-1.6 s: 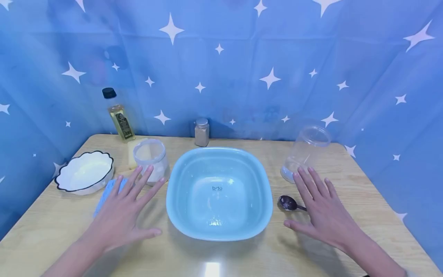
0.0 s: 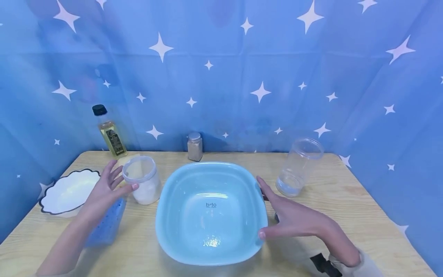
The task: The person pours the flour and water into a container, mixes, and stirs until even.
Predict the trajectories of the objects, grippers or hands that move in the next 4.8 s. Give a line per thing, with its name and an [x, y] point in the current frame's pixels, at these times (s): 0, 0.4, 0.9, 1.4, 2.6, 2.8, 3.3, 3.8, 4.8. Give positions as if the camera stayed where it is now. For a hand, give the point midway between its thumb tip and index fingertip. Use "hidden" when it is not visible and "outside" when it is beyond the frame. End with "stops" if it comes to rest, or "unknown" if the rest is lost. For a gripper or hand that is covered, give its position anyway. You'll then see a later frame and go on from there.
translucent flour jar: [143, 180] [142, 177] [142, 177] [137, 162] [185, 186] [188, 188] [188, 185] [194, 187] [198, 191]
left hand: [129, 170] [143, 178] [147, 174] [144, 160] [190, 186] [193, 188] [195, 185] [199, 189] [202, 190]

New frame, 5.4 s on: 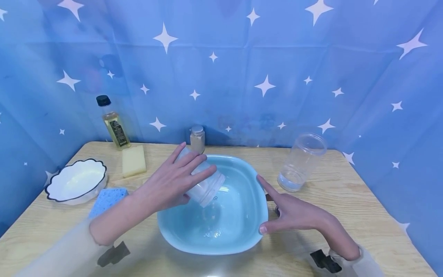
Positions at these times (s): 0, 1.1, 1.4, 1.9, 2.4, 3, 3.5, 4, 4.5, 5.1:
left hand: [207, 184] [211, 186] [210, 185] [212, 180] [213, 182] [213, 181] [214, 183] [215, 181] [217, 183] [218, 185]

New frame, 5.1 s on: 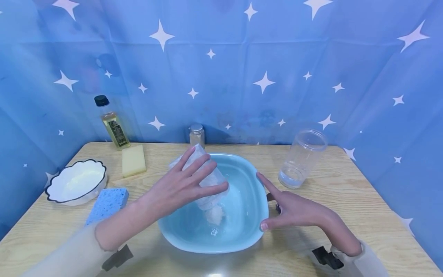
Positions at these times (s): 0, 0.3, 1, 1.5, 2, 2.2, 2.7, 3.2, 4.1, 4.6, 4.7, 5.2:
translucent flour jar: [206, 182] [207, 183] [208, 183] [206, 177] [205, 177] [205, 173] [193, 149] [156, 140] [142, 142] [149, 138] [150, 138] [154, 142]
left hand: [218, 184] [219, 185] [222, 185] [215, 182] [213, 180] [212, 175] [199, 151] [161, 131] [148, 138] [153, 135] [155, 136] [158, 140]

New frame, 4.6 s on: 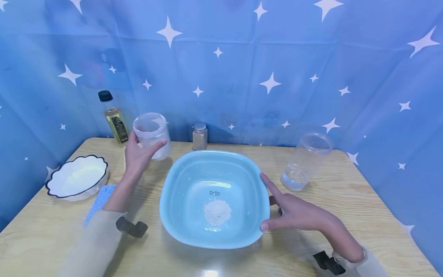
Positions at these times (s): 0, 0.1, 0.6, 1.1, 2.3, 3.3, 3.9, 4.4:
translucent flour jar: [153, 135] [153, 136] [158, 140] [160, 142] stops
left hand: [157, 133] [159, 134] [161, 138] [164, 139] [175, 187] [175, 196] stops
right hand: [268, 198] [269, 198] [269, 199] [270, 198] [267, 196] [286, 193] [344, 142] [312, 154]

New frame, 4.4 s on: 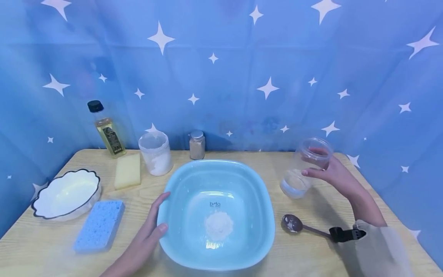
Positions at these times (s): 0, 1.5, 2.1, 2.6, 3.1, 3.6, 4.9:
tall clear water container: [305, 168] [292, 173] [285, 181] stops
right hand: [313, 159] [293, 174] [284, 183] [283, 183] [284, 184] [280, 186] [279, 186]

